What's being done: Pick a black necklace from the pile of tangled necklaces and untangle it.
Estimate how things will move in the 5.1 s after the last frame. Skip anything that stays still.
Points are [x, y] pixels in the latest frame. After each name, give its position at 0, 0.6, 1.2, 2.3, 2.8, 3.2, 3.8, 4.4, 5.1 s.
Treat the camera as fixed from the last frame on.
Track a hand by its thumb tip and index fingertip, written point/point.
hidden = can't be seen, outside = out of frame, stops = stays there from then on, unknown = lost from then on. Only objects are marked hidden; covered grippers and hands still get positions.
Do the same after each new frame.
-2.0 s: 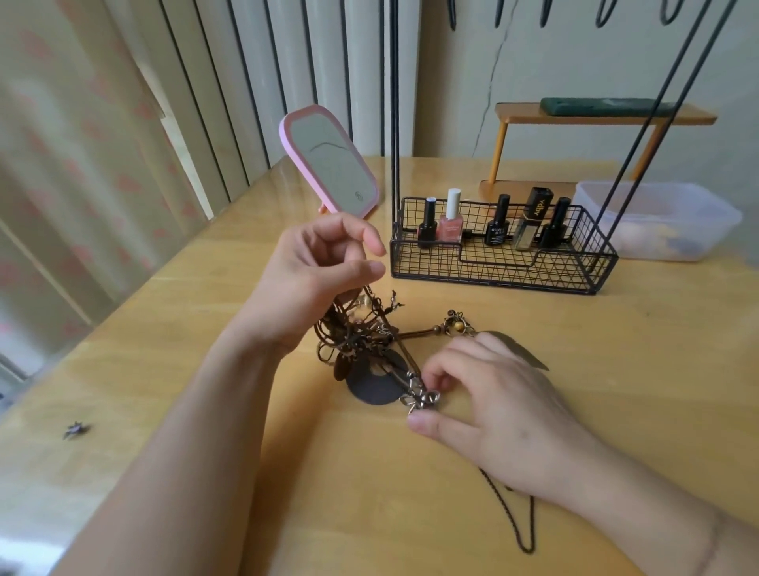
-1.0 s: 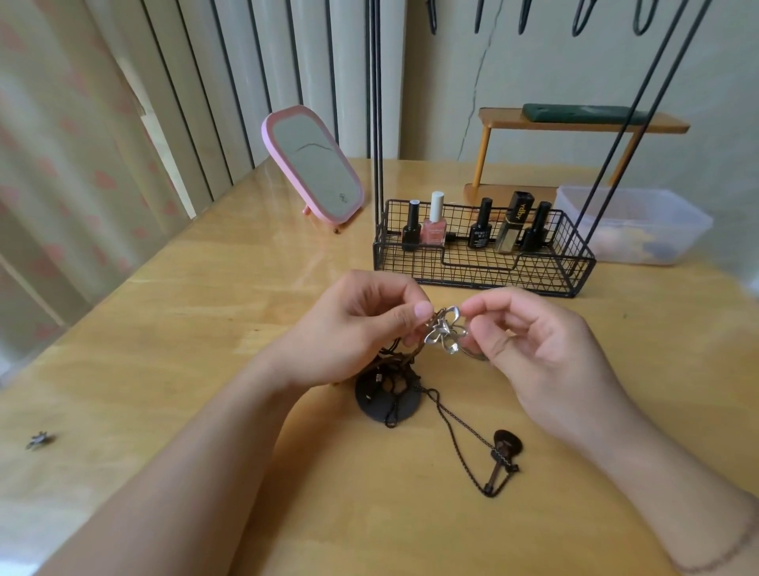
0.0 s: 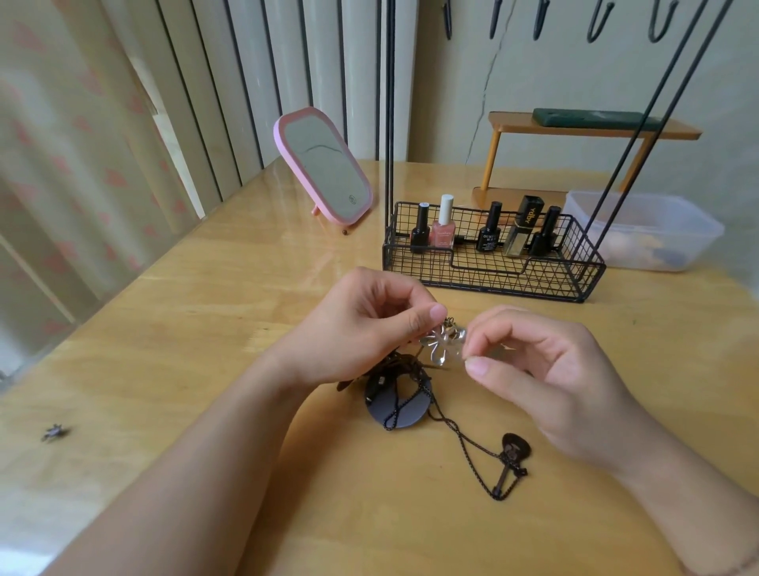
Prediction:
tangled bunch of cord necklaces with pendants: [406, 373] [408, 376] [419, 372] [423, 366] [423, 377] [422, 382] [430, 393] [426, 382] [426, 385]
left hand: [443, 311]/[433, 337] [451, 313]/[457, 317] [449, 335]/[459, 335] [434, 301]/[440, 313] [450, 319]/[458, 329] [448, 327]/[468, 332] [472, 375]/[474, 370] [459, 339]/[465, 329] [463, 349]/[463, 340]
right hand: [473, 363]/[466, 364] [496, 331]/[461, 311] [689, 238]/[690, 255] [562, 297]/[561, 367] [546, 321]/[525, 343] [522, 317]/[527, 359] [510, 310]/[513, 340] [491, 338]/[481, 347] [479, 357]/[469, 354]

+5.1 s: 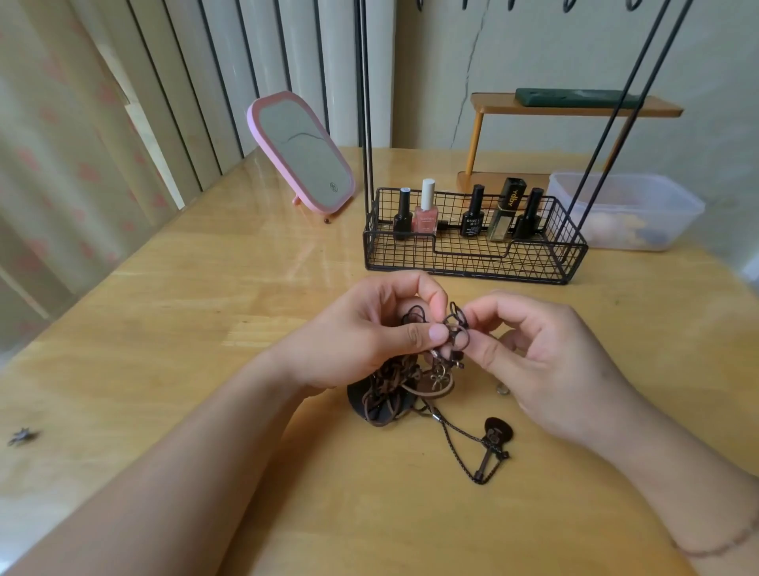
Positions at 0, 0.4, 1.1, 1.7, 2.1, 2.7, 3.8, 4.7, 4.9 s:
tangled bunch of cord necklaces with pendants: [404, 372] [400, 360] [407, 373] [411, 377] [411, 368] [399, 357] [408, 387] [404, 378] [404, 378]
left hand: [442, 335]/[442, 325] [408, 304]/[422, 296] [435, 319]/[437, 314] [437, 336]/[438, 338] [443, 310]/[424, 314] [420, 308]/[382, 342] [454, 328]/[456, 338] [444, 304]/[446, 327] [437, 295]/[439, 316]
right hand: [457, 341]/[448, 339] [483, 325]/[474, 336] [461, 321]/[464, 345] [454, 344]/[445, 335] [498, 310]/[471, 309] [664, 213]/[644, 251] [498, 338]/[500, 335] [476, 336]/[499, 295] [489, 342]/[487, 341]

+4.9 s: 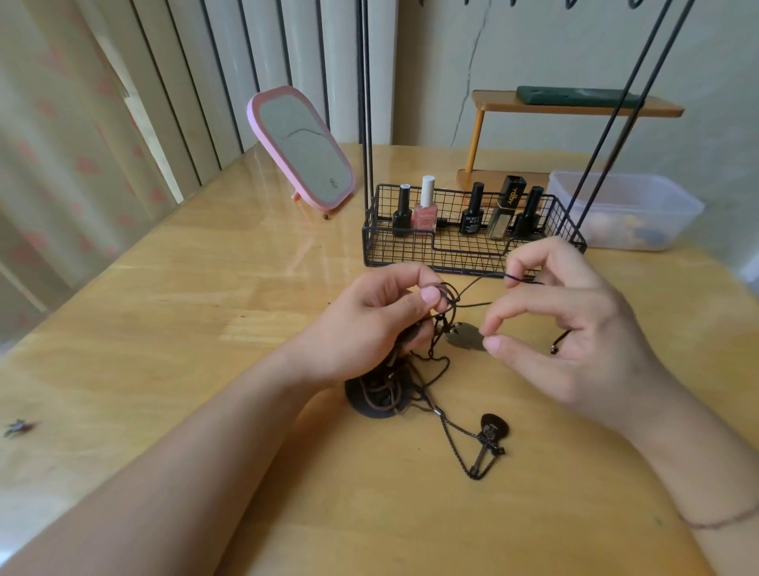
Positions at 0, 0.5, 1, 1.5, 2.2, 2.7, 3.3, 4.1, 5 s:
left hand: [435, 291]/[437, 312] [437, 305]/[445, 314] [451, 327]/[435, 312] [443, 315]/[446, 343] [442, 325]/[421, 348] [439, 317]/[426, 348] [439, 323]/[438, 334] [446, 327]/[453, 336] [431, 333]/[441, 330]
right hand: [486, 338]/[484, 337] [454, 335]/[454, 299] [470, 317]/[471, 323] [471, 324]/[458, 333] [479, 306]/[484, 347] [482, 331]/[472, 346] [480, 348]/[460, 345] [460, 340]/[461, 333] [497, 294]/[495, 297]

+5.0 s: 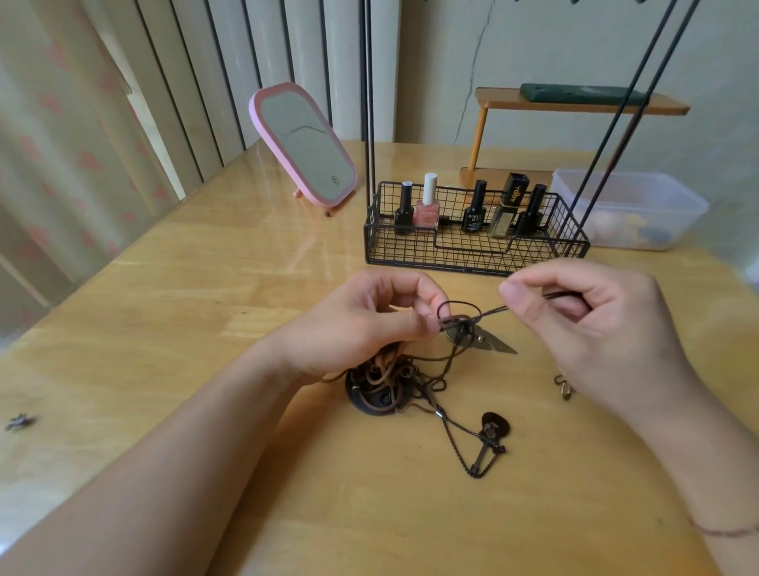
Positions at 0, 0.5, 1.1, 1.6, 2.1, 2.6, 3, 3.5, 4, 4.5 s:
tangled bunch of cord necklaces with pendants: [397, 371] [394, 371] [373, 347] [356, 328] [371, 335] [405, 353] [407, 360] [415, 344] [412, 364] [410, 361]
left hand: [432, 330]/[443, 327] [430, 315]/[450, 301] [390, 265]/[397, 241] [331, 260]/[342, 208] [355, 290]/[376, 263] [445, 327]/[440, 316] [438, 334]/[461, 327] [450, 350]/[473, 281] [461, 338]/[465, 315] [446, 323]/[445, 335]
right hand: [499, 291]/[497, 294] [471, 343]/[474, 373] [438, 368]/[447, 348] [469, 379]/[485, 391] [628, 254]/[579, 269] [536, 278]/[547, 292] [547, 315]/[564, 345] [466, 333]/[473, 357] [476, 327]/[474, 344] [480, 324]/[475, 336]

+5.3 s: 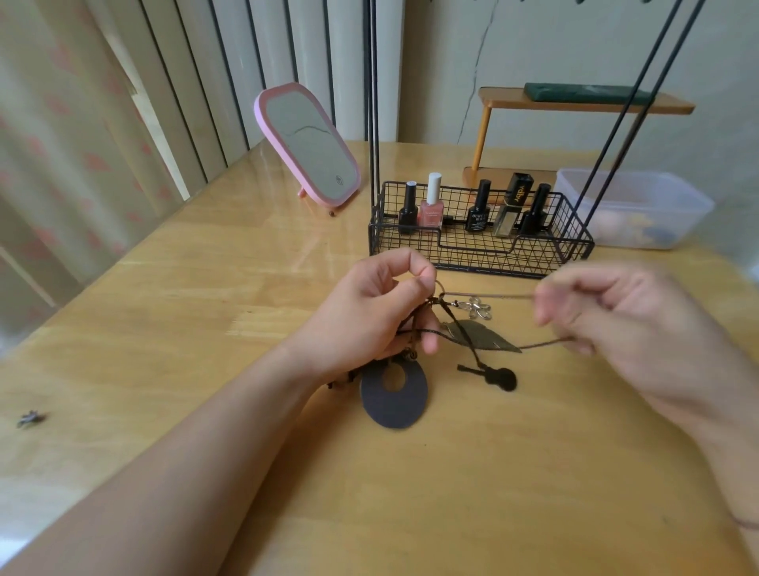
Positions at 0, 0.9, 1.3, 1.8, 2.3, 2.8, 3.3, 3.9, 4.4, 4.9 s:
tangled bunch of cord necklaces with pendants: [407, 349] [416, 359] [426, 359] [421, 357] [422, 353] [416, 350] stops
left hand: [432, 276]/[427, 294] [450, 300]/[447, 315] [462, 302]/[455, 318] [455, 290]/[448, 306] [456, 289]/[451, 305] [455, 284]/[446, 303] [454, 289]/[448, 306] [450, 287]/[447, 304] [446, 277]/[444, 295] [448, 288]/[444, 301]
right hand: [539, 295]/[530, 324] [452, 319]/[460, 353] [463, 359]/[451, 363] [472, 324]/[471, 317] [468, 327]/[477, 335] [455, 336]/[462, 351] [441, 313]/[441, 339] [472, 318]/[458, 335] [448, 320]/[472, 339] [481, 285]/[494, 325]

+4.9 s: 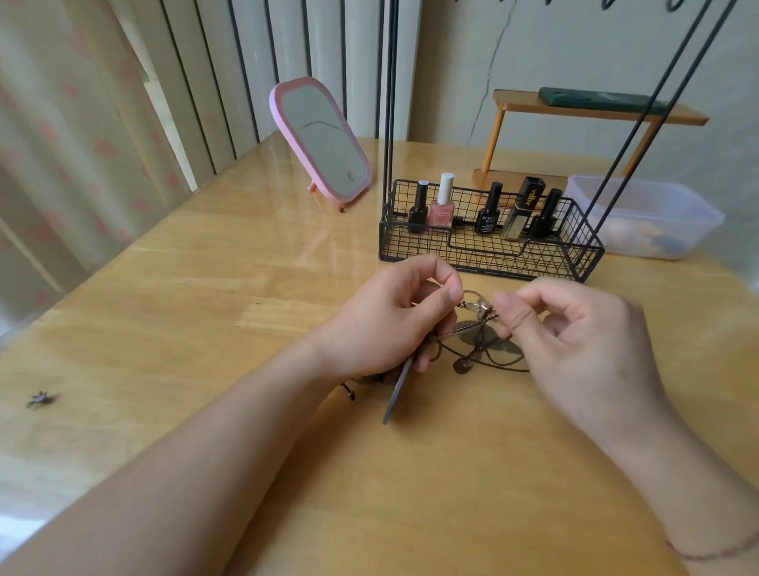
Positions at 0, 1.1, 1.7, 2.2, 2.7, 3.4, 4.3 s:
tangled bunch of cord necklaces with pendants: [422, 352] [419, 358] [417, 366] [412, 362] [422, 359] [435, 353] [433, 355]
left hand: [459, 288]/[455, 301] [450, 324]/[468, 322] [439, 365]/[475, 337] [440, 359]/[456, 343] [456, 377]/[487, 326] [466, 383]/[495, 326] [481, 368]/[499, 307]
right hand: [494, 285]/[505, 326] [528, 282]/[510, 297] [617, 223]/[588, 238] [629, 231]/[607, 265] [510, 317]/[508, 321] [441, 368]/[455, 372] [480, 351]/[518, 370]

